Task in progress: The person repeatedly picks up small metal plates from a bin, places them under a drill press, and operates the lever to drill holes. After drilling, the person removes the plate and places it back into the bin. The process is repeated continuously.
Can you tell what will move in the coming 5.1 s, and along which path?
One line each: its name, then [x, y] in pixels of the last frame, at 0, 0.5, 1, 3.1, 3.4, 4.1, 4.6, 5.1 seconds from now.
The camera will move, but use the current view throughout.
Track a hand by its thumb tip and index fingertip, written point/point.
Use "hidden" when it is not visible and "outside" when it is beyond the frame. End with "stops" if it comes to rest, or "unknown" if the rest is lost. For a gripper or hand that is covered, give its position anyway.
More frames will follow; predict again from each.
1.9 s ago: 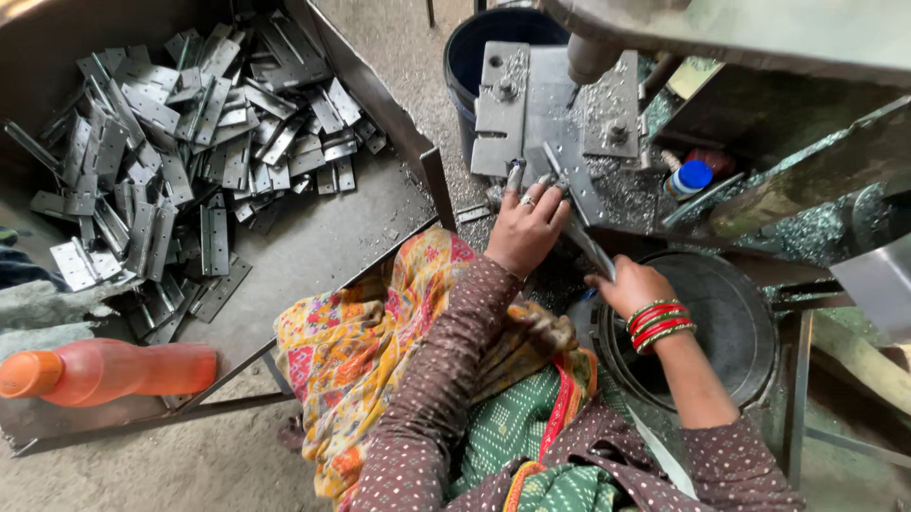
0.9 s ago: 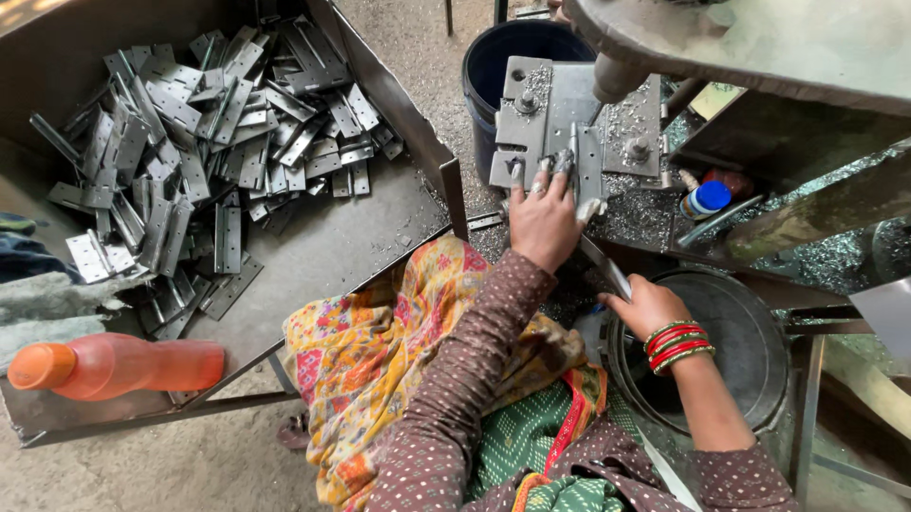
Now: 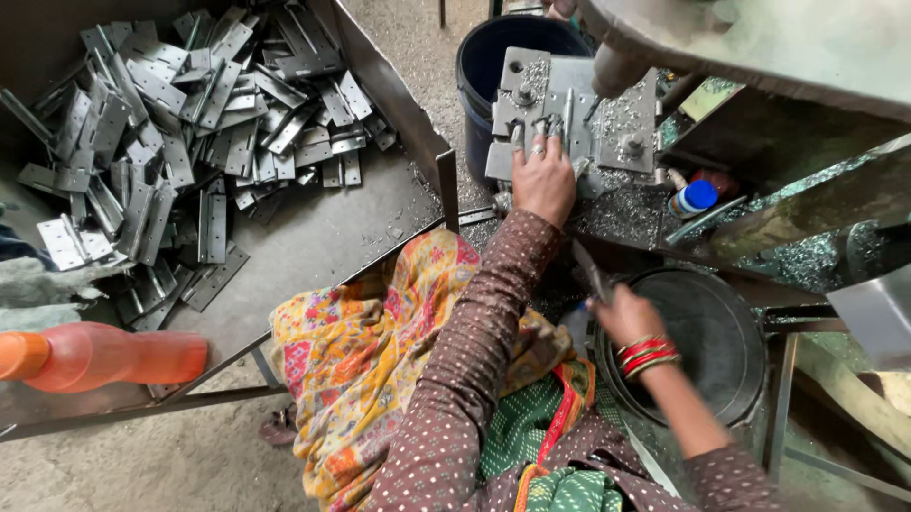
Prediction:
steel butt hinge: [567, 125] [573, 103] [572, 87] hidden hidden [569, 85] stops
steel butt hinge: hidden hidden hidden hidden [246, 263] [386, 188] [526, 144] [511, 105]
metal drill press lever: [587, 267] [587, 267] [588, 267] [657, 215] [692, 213] [606, 231] [586, 237] [584, 238]
left hand: [561, 164]/[557, 156] [571, 154]/[565, 145] [561, 145]/[560, 138] [289, 221]/[249, 219] [249, 248]/[241, 241] [382, 217]/[378, 210] [527, 197]/[533, 180] [507, 185]/[506, 164]
right hand: [591, 302]/[617, 301] [590, 301]/[615, 303] [588, 302]/[614, 302] [712, 244]/[725, 246] [714, 238]/[733, 244] [618, 264]/[643, 275] [589, 263]/[618, 264] [588, 267]/[618, 268]

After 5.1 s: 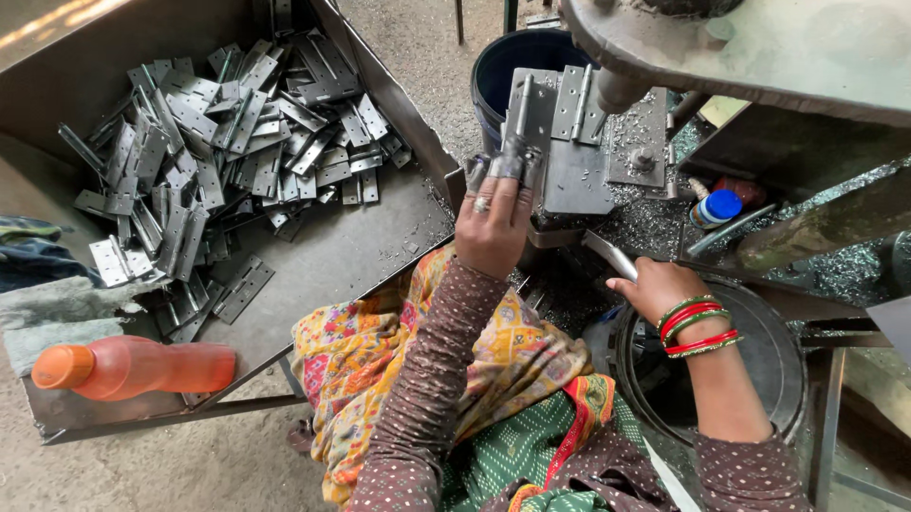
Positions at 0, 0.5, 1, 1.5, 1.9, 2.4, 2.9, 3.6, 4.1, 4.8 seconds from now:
steel butt hinge: [524, 121] [551, 175] [579, 170] [581, 160] [582, 145] [584, 129] [585, 110] [583, 162] [577, 147] [580, 173]
metal drill press lever: [606, 252] [610, 252] [612, 253] [607, 277] [612, 269] stops
left hand: [522, 201]/[521, 180] [546, 221]/[555, 199] [569, 206]/[564, 195] [574, 198]/[568, 190] [592, 183]/[571, 171] [579, 174]/[574, 168] [572, 161]/[572, 159] [573, 215]/[572, 205] [577, 185]/[577, 178] [584, 208]/[569, 188]
right hand: [611, 282]/[644, 282] [613, 278]/[643, 276] [614, 281]/[643, 282] [611, 317]/[642, 311] [621, 311]/[647, 307] [620, 309]/[647, 306] [620, 305]/[649, 303] [608, 299]/[639, 301] [606, 300]/[634, 300] [611, 304]/[642, 304]

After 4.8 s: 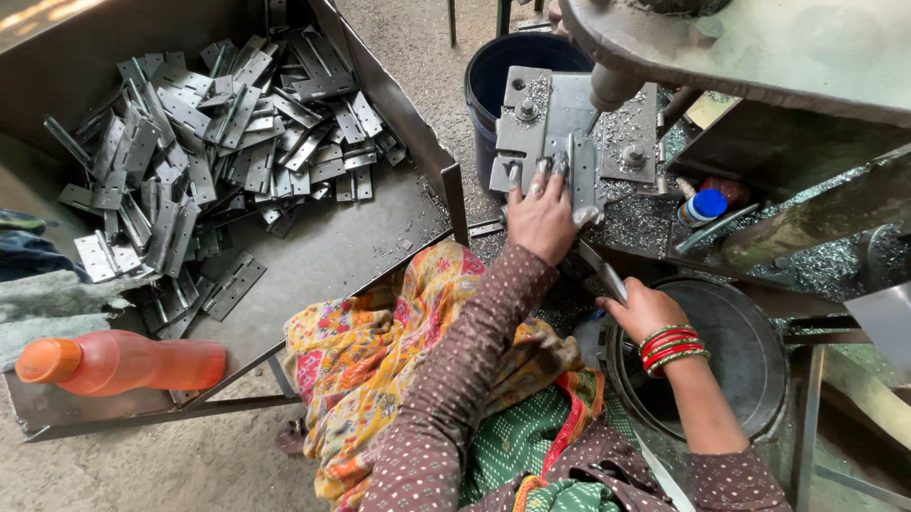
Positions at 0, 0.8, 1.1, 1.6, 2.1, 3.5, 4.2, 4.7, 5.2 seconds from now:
steel butt hinge: [571, 171] [575, 156] [573, 156] [569, 137] [572, 133] [581, 92] stops
steel butt hinge: [233, 286] [233, 286] [233, 286] [233, 286] [233, 286] [233, 286] [246, 291] [278, 288] [274, 317]
metal drill press lever: [601, 267] [597, 280] [593, 287] [595, 284] [593, 285] [636, 253] [679, 233] [671, 240] [634, 264]
left hand: [574, 206]/[560, 187] [577, 190]/[563, 177] [565, 193]/[560, 179] [560, 184]/[558, 176] [560, 182]/[559, 174] [471, 193]/[460, 168] [283, 271]/[277, 267] [293, 266]/[289, 248] [282, 315]/[287, 298]
right hand: [600, 301]/[631, 301] [601, 313]/[625, 311] [592, 316]/[613, 310] [592, 314]/[611, 315] [589, 315]/[612, 305] [635, 292]/[665, 297] [694, 286]/[710, 286] [686, 290]/[705, 294] [635, 301]/[659, 306]

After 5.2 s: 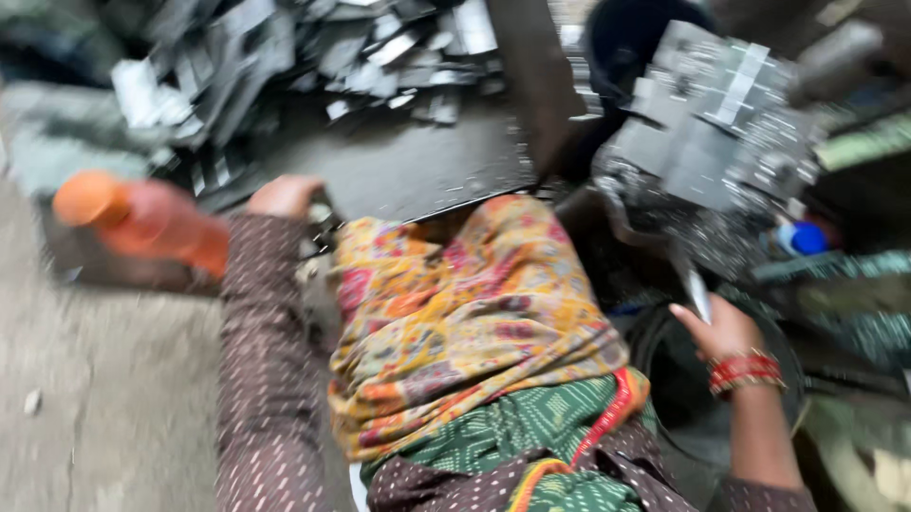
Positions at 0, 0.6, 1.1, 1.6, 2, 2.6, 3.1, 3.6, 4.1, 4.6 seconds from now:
steel butt hinge: [316, 220] [635, 161] [689, 152] [690, 147] [691, 127] [704, 107] [710, 87] [681, 197] [639, 139] [680, 147]
metal drill press lever: [686, 273] [649, 266] [648, 271] [632, 281] [630, 285] [638, 279] [630, 284] [651, 272] stops
left hand: [314, 219]/[323, 202] [617, 198]/[625, 169] [642, 195]/[641, 184] [653, 189]/[646, 179] [655, 170]/[651, 162] [665, 156]/[665, 149] [670, 129]/[665, 130] [656, 233]/[665, 222] [664, 174]/[661, 154] [685, 182]/[666, 155]
right hand: [675, 309]/[694, 319] [639, 295]/[661, 304] [638, 301]/[662, 308] [621, 311]/[640, 311] [621, 309]/[641, 312] [624, 311]/[646, 321] [617, 311]/[641, 309] [639, 300]/[665, 308] stops

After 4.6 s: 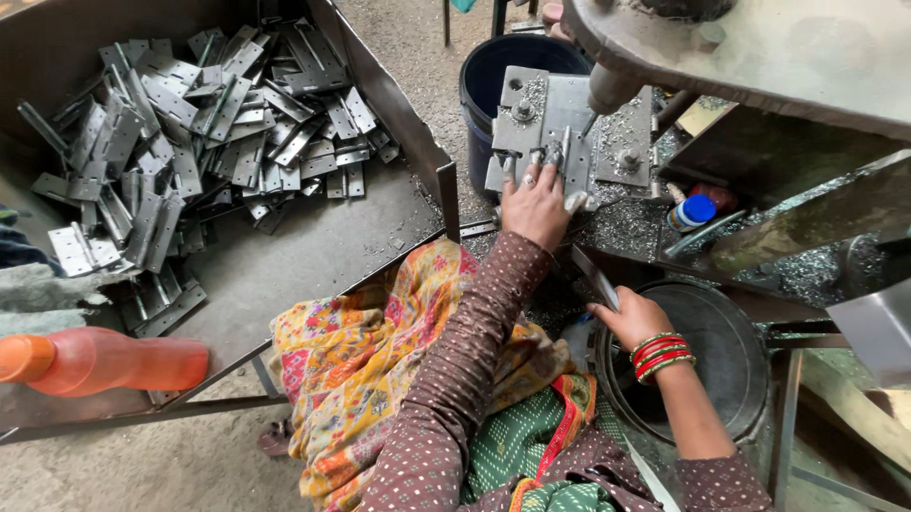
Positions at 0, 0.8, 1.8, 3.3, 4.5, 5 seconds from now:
steel butt hinge: [565, 161] [568, 158] [574, 117] [568, 94] stops
steel butt hinge: [344, 181] [344, 181] [344, 181] [352, 185] [372, 197] [387, 227]
metal drill press lever: [594, 274] [584, 289] [584, 292] [642, 274] [641, 280] [620, 264]
left hand: [578, 189]/[556, 170] [575, 195]/[556, 183] [568, 163]/[564, 149] [375, 197]/[374, 195] [384, 215]/[350, 214] [372, 242]/[368, 243]
right hand: [591, 305]/[617, 308] [580, 313]/[601, 309] [583, 316]/[604, 313] [646, 315]/[669, 323] [642, 316]/[666, 324] [621, 302]/[649, 310]

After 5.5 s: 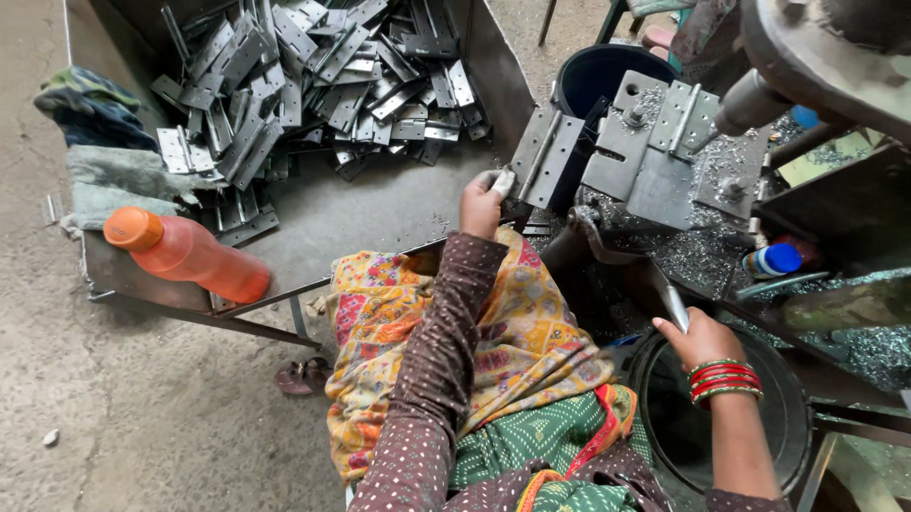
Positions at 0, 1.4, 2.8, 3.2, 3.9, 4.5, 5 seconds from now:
steel butt hinge: [544, 156] [657, 195] [661, 175] [665, 158] [663, 168] [668, 149] [674, 147]
metal drill press lever: [663, 289] [650, 295] [633, 319] [638, 308] [652, 300] [642, 310] [640, 312]
left hand: [509, 171]/[512, 168] [614, 234]/[597, 198] [640, 220]/[638, 212] [651, 201]/[643, 193] [654, 216]/[647, 203] [648, 196]/[644, 195] [653, 190]/[649, 188]
right hand: [656, 318]/[682, 331] [642, 322]/[668, 330] [619, 341]/[639, 344] [633, 344]/[654, 348] [642, 332]/[671, 344] [633, 342]/[657, 350] [630, 339]/[654, 345]

